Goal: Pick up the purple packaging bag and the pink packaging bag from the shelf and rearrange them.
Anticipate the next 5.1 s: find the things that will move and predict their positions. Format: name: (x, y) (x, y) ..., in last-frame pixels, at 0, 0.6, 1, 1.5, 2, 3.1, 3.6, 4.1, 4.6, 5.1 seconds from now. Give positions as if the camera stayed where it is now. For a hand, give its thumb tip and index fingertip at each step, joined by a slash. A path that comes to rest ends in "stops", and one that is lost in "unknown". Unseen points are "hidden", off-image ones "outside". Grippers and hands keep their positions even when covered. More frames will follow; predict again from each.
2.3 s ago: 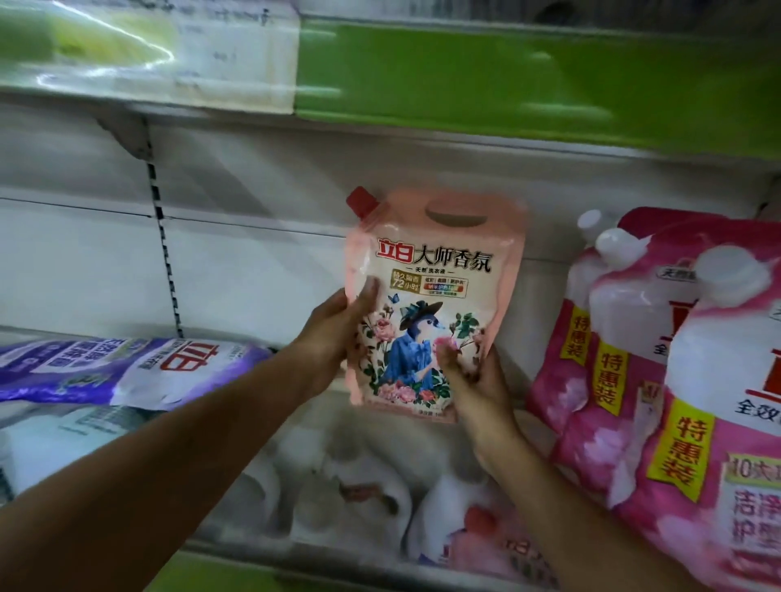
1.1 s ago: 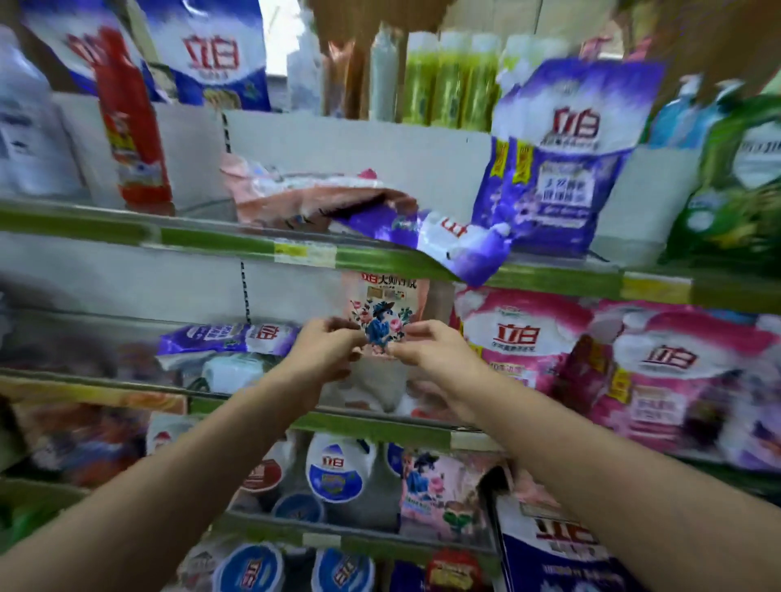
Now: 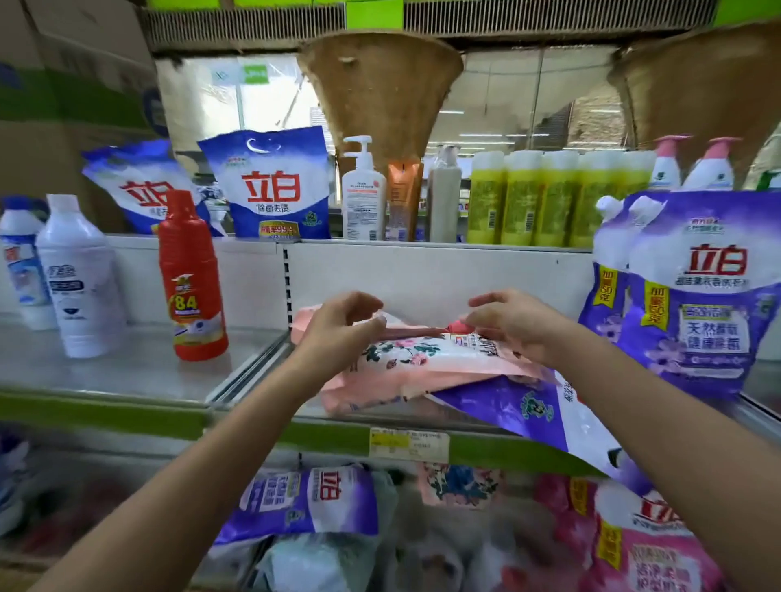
pink floral detergent pouch: (397, 331) (409, 313) (397, 245) (419, 201) (436, 218) (600, 550) outside (461, 574) (471, 473) (470, 456)
left hand: (384, 316)/(384, 302) (395, 314)/(399, 303) (371, 213)/(371, 231) (381, 182)/(373, 200) (394, 194)/(402, 210) (468, 461)/(491, 523) outside (419, 528)/(422, 549) (435, 451)/(434, 460) (437, 432)/(440, 441)
right hand: (458, 328)/(461, 310) (447, 288)/(445, 283) (452, 264)/(480, 249) (437, 306)/(435, 258) (464, 316)/(453, 282) outside outside outside (478, 554)/(474, 516) (472, 529)/(478, 491)

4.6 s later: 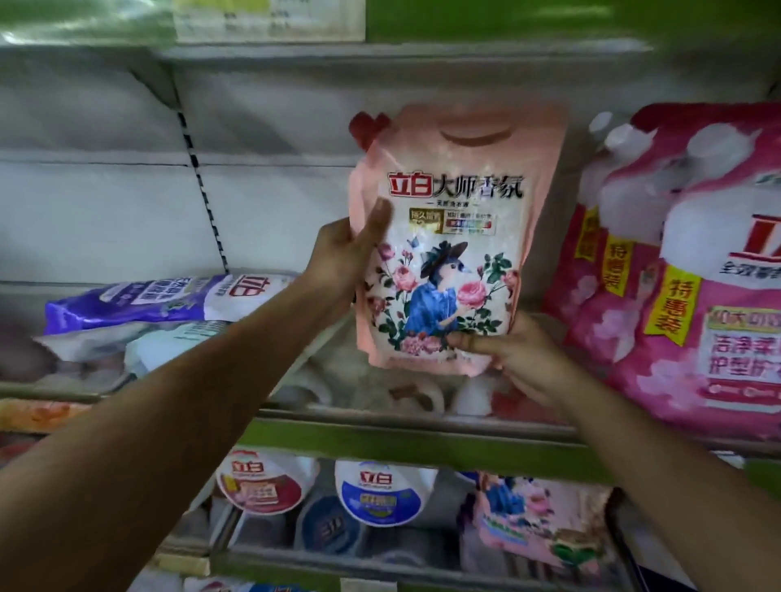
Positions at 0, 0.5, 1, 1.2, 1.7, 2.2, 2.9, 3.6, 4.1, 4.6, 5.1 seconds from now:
pink floral detergent pouch: (449, 242) (451, 229) (449, 229) (456, 232) (434, 266) stops
left hand: (389, 201)/(393, 234) (397, 187)/(406, 216) (395, 194)/(393, 220) (400, 217)/(376, 234) outside unknown
right hand: (454, 348)/(452, 310) (448, 324)/(462, 288) (451, 346)/(481, 291) (477, 327)/(508, 274) unknown

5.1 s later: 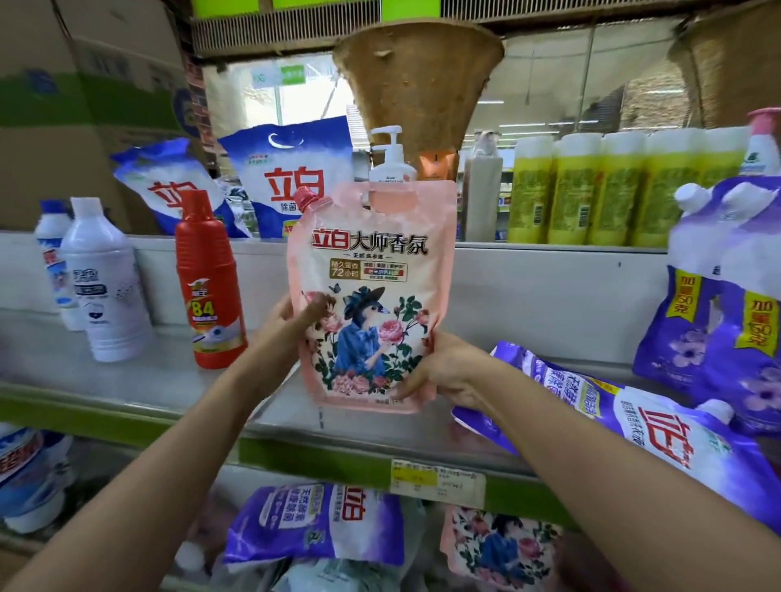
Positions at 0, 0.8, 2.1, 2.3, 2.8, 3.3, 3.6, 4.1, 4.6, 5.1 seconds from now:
pink floral detergent pouch: (370, 297) (328, 307) outside (504, 567) (511, 536) (513, 558) (518, 590) stops
purple and white detergent pouch: (622, 427) (622, 427) (622, 427) (622, 427) (622, 427) (622, 427) (622, 427) (622, 427) (609, 433) (556, 337)
left hand: (335, 293)/(339, 292) (282, 294)/(295, 317) outside (482, 560)/(469, 569) (477, 545)/(477, 543) (480, 578)/(463, 565) outside (522, 463)/(522, 436) (511, 374)/(484, 356) (461, 352)/(459, 362)
right hand: (391, 401)/(390, 350) (345, 452)/(359, 386) outside outside outside outside outside outside/(764, 548) (737, 502)/(748, 507) (618, 262)/(635, 263)

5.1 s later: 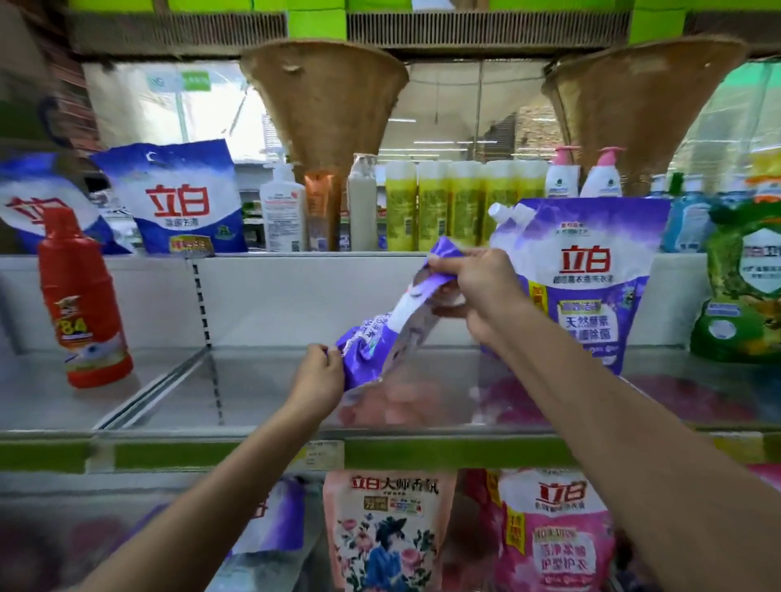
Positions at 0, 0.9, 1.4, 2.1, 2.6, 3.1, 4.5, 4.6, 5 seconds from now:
purple and white detergent pouch: (400, 323) (378, 306) (392, 297) (390, 296) (386, 296) (388, 301) (557, 312) (566, 314) (559, 312)
left hand: (330, 344)/(333, 353) (370, 351)/(361, 331) (380, 309)/(376, 309) (376, 367)/(378, 343) (346, 368)/(357, 354) (343, 359)/(353, 342) (510, 343)/(527, 339) (527, 341)/(543, 338) (565, 305)/(564, 317)
right hand: (424, 262)/(429, 262) (411, 383)/(391, 347) (423, 366)/(408, 340) (438, 376)/(422, 355) (440, 372)/(433, 362) (445, 363)/(430, 346) (665, 289)/(635, 289) (684, 285)/(647, 287) (700, 271)/(656, 273)

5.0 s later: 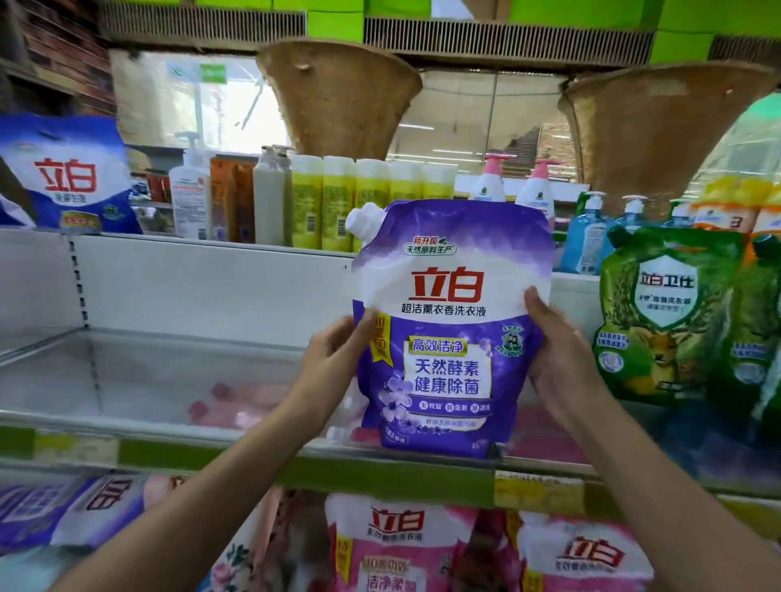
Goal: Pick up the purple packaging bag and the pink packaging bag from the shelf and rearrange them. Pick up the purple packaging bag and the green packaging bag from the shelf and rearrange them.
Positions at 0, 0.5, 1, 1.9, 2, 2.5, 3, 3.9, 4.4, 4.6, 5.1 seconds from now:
purple and white detergent pouch: (73, 510) (73, 510) (73, 510) (73, 510) (73, 510) (73, 510) (54, 513) (73, 504) (56, 495) (54, 498) outside
left hand: (373, 315)/(386, 329) (380, 292)/(393, 307) (409, 391)/(404, 366) (76, 571)/(90, 539) outside outside outside outside outside outside outside
right hand: (523, 292)/(504, 291) (530, 254)/(509, 254) (493, 323)/(484, 336) (285, 514)/(342, 464) (192, 558)/(250, 502) outside/(55, 568) (70, 533)/(112, 515) (93, 470)/(86, 471) (7, 485)/outside (16, 477)/outside outside

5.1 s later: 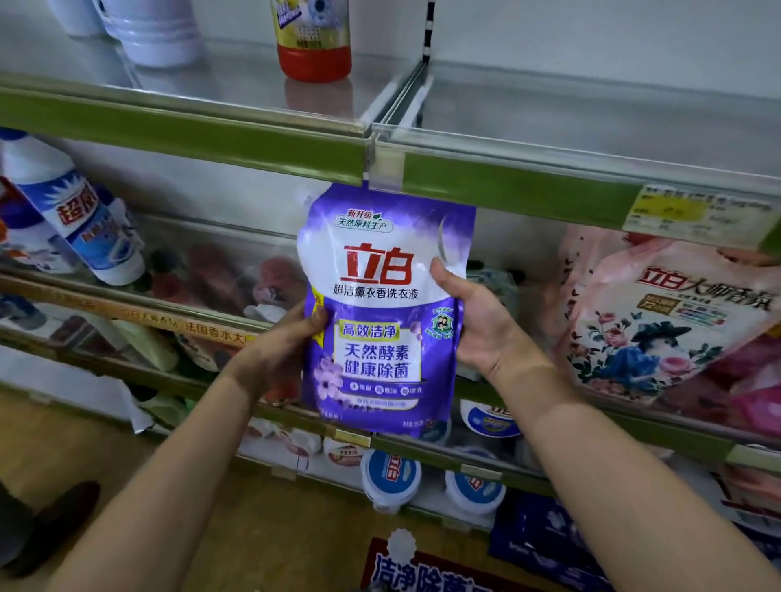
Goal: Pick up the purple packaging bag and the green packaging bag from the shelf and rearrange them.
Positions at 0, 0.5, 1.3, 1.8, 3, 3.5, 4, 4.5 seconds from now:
purple and white detergent pouch: (384, 311) (395, 356) outside hidden outside outside outside outside
left hand: (338, 313)/(354, 307) (356, 379)/(376, 358) outside unknown
right hand: (424, 267)/(388, 271) (439, 315)/(413, 308) outside unknown

